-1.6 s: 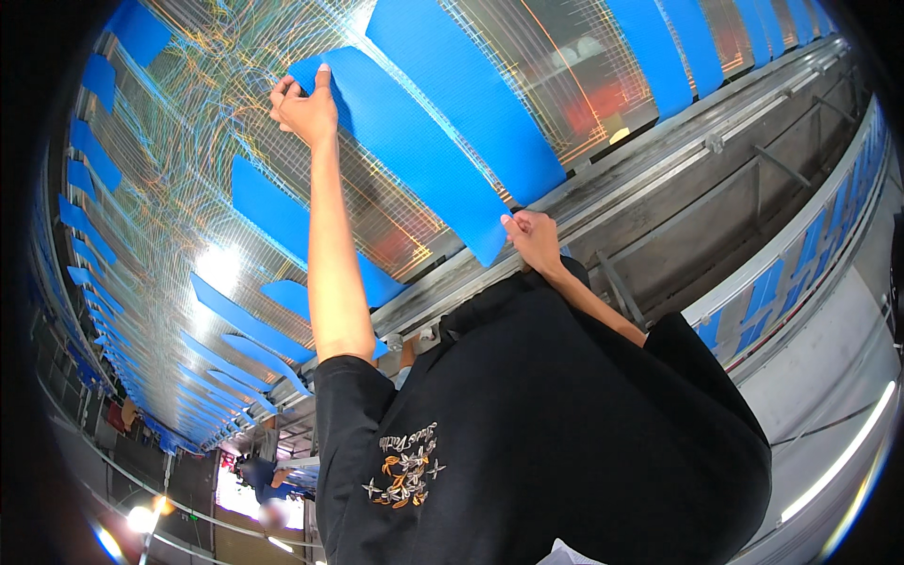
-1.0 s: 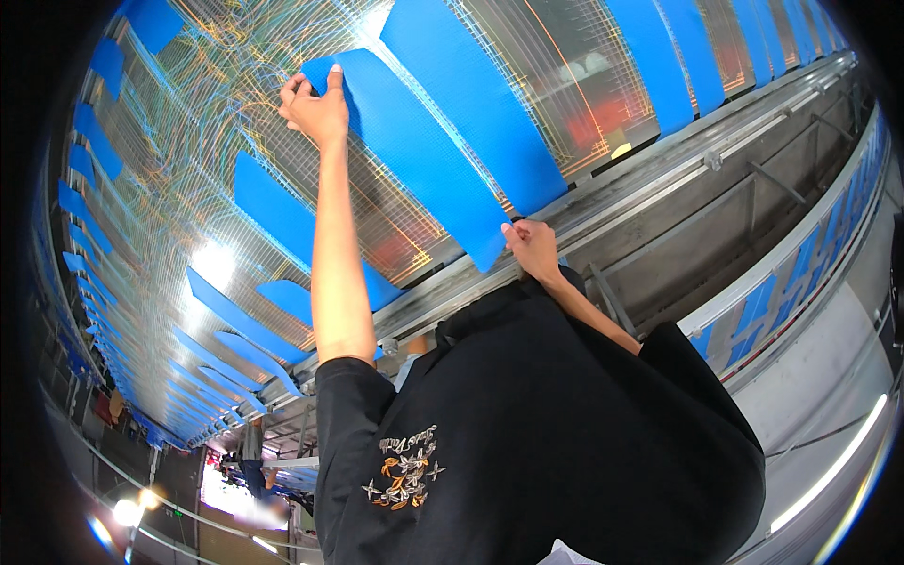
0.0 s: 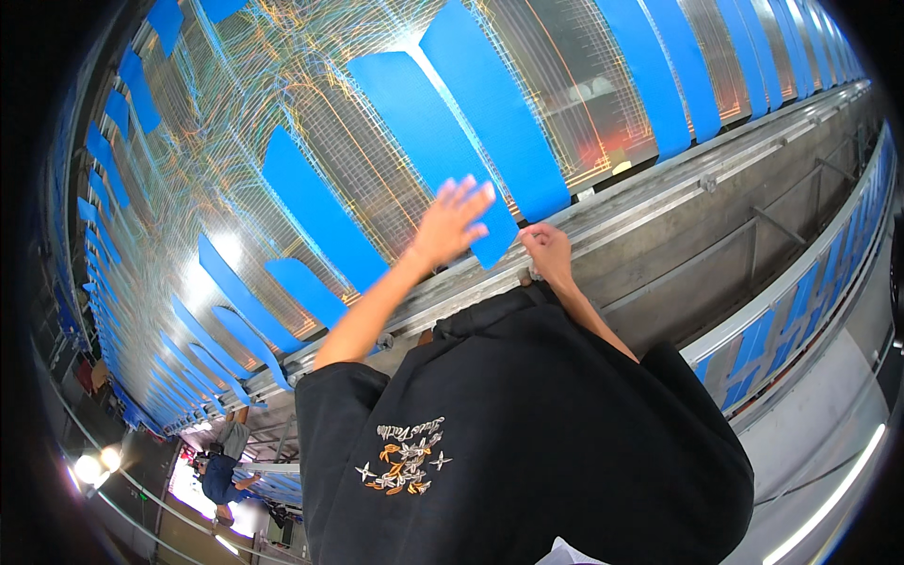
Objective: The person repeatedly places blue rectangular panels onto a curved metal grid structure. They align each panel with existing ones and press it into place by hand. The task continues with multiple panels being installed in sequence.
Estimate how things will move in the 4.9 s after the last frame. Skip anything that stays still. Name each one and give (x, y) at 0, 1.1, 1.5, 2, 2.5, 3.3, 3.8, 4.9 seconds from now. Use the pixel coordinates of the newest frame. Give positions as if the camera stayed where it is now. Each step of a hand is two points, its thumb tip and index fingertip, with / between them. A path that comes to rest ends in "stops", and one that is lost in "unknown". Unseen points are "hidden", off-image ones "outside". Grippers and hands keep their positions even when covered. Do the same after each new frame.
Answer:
blue panel: (428, 148) (454, 129) stops
blue panel: (307, 290) (307, 290) (323, 317) (268, 371) (268, 296) (289, 256) (292, 254) (307, 245)
left hand: (486, 231)/(491, 195) (402, 293)/(381, 274) (325, 362)/(322, 354) (236, 339)/(241, 323) (230, 233)/(233, 229) (267, 186)/(265, 203) (266, 186)/(264, 202) (263, 182)/(255, 193)
right hand: (522, 232)/(523, 236) (402, 265)/(419, 262) (361, 303)/(367, 300) (317, 376)/(319, 367) (342, 335)/(350, 333) (352, 309)/(360, 310) (353, 308)/(359, 310) (373, 303)/(379, 315)

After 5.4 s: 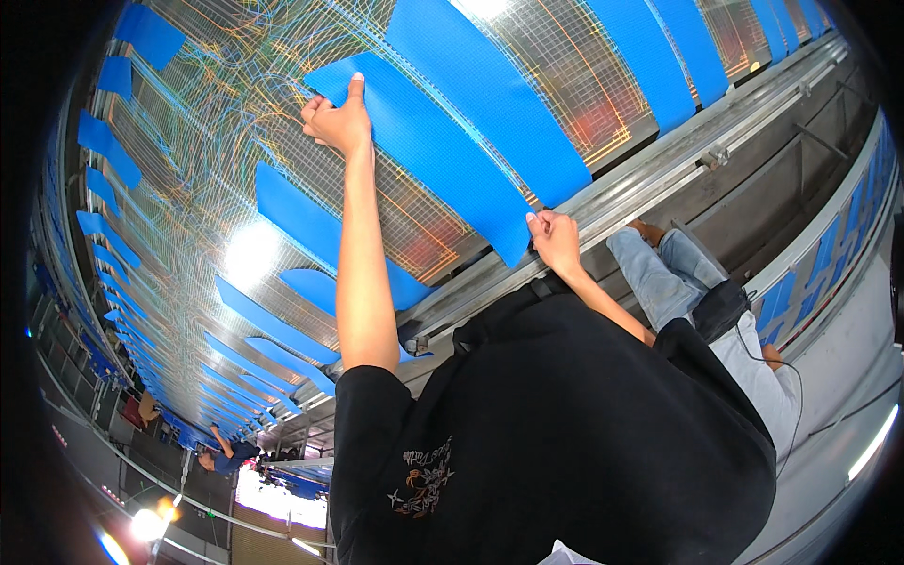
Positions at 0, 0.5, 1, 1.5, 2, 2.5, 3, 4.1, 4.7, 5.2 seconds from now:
blue panel: (431, 153) (431, 152) (436, 152) (432, 114) (432, 134) stops
blue panel: (311, 287) (311, 287) (311, 287) (311, 287) (311, 287) (363, 307) (351, 290) (343, 260) stops
left hand: (361, 76)/(344, 100) (362, 76)/(350, 99) (381, 73)/(325, 58) (514, 214)/(533, 189) (503, 223)/(476, 189) (393, 385)/(385, 374) (337, 368)/(362, 342) (270, 223)/(269, 235) (273, 221)/(270, 246) (272, 221)/(270, 246)
right hand: (530, 217)/(538, 233) (531, 215)/(539, 233) (531, 217)/(536, 230) (555, 206)/(555, 212) (491, 209)/(503, 216) (404, 287)/(422, 280) (364, 344)/(359, 333) (389, 322)/(397, 327) (393, 318)/(401, 323) (393, 318)/(403, 324)

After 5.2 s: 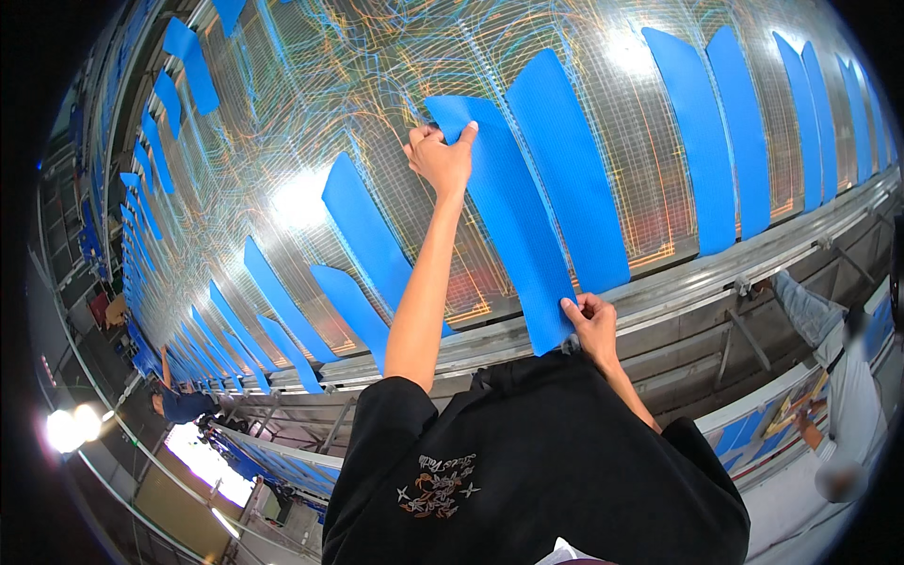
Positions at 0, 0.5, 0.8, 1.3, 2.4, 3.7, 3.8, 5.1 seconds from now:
blue panel: (508, 220) (500, 214) (496, 212) (494, 211) (488, 218) (489, 213) stops

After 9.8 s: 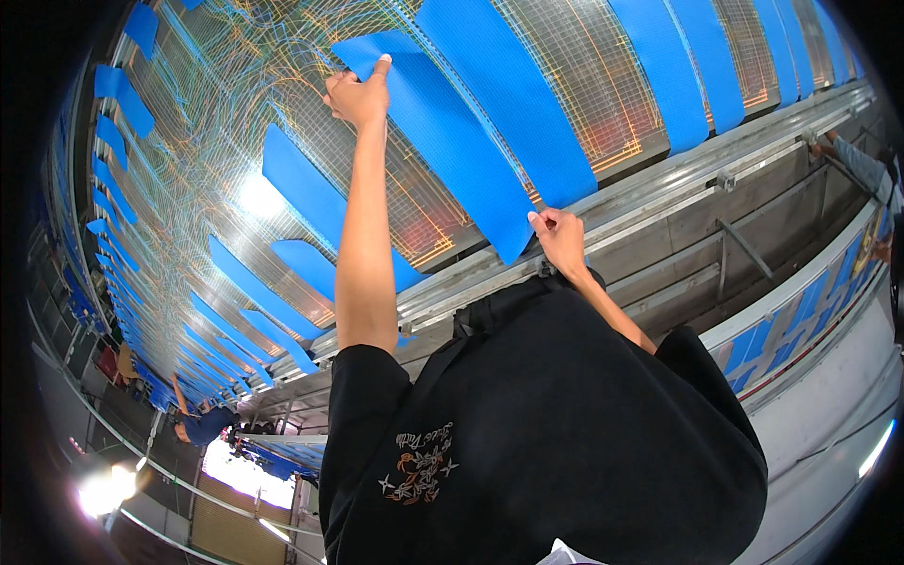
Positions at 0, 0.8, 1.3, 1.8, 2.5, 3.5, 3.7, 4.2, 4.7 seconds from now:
blue panel: (442, 141) (448, 146) (454, 150) (437, 131) (426, 118) (466, 105) stops
blue panel: (304, 264) (304, 264) (304, 264) (304, 264) (304, 264) (331, 338) (342, 303) (297, 344) (291, 276)
left hand: (389, 58)/(368, 80) (427, 69)/(416, 40) (462, 112)/(459, 72) (527, 239)/(535, 206) (528, 223)/(509, 161) (382, 348)/(381, 339) (356, 352)/(355, 341) (253, 294)/(259, 276) (260, 196)/(264, 200)
right hand: (532, 214)/(541, 226) (532, 215)/(543, 229) (532, 215)/(541, 228) (542, 214)/(547, 217) (578, 225)/(578, 233) (389, 293)/(419, 284) (376, 297)/(392, 295) (357, 345)/(361, 338) (369, 306)/(379, 303)

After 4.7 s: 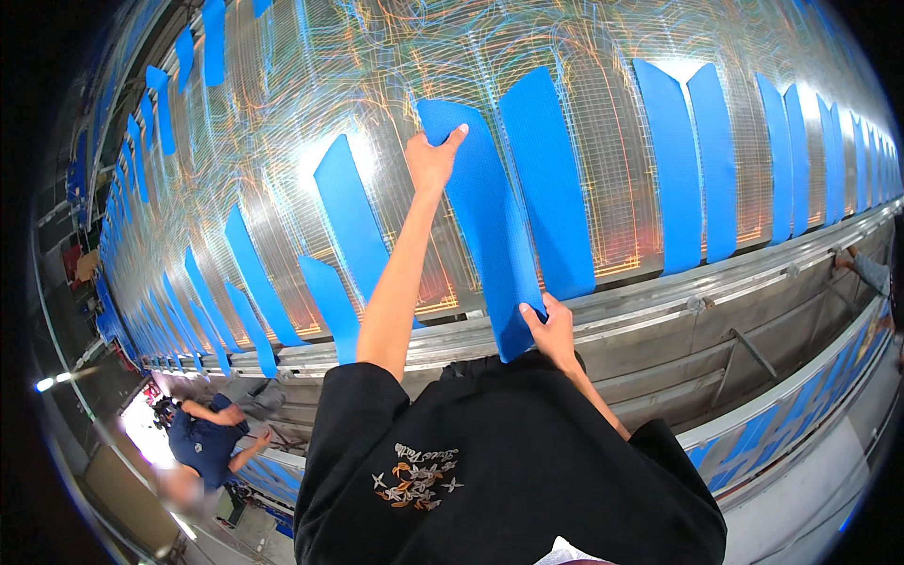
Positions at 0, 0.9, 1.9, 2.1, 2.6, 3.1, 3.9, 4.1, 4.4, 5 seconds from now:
blue panel: (487, 226) (492, 212) (480, 214) (478, 215) (479, 215) (478, 223) (473, 178) (482, 202) stops
blue panel: (331, 304) (331, 304) (331, 304) (331, 304) (331, 304) (331, 304) (331, 304) (331, 304) (331, 304) (321, 325)
left hand: (464, 128)/(452, 138) (472, 124)/(454, 139) (467, 119)/(430, 122) (467, 119)/(425, 120) (469, 119)/(434, 122) (470, 113)/(412, 84) (520, 295)/(531, 261) (512, 300)/(512, 260) (384, 345)/(381, 330) (304, 340)/(322, 338)
right hand: (524, 305)/(531, 306) (523, 298)/(530, 303) (532, 298)/(531, 308) (528, 300)/(530, 307) (531, 299)/(532, 306) (523, 296)/(528, 310) (539, 296)/(546, 307) (508, 303)/(518, 312) (401, 326)/(423, 327) (333, 350)/(335, 347)

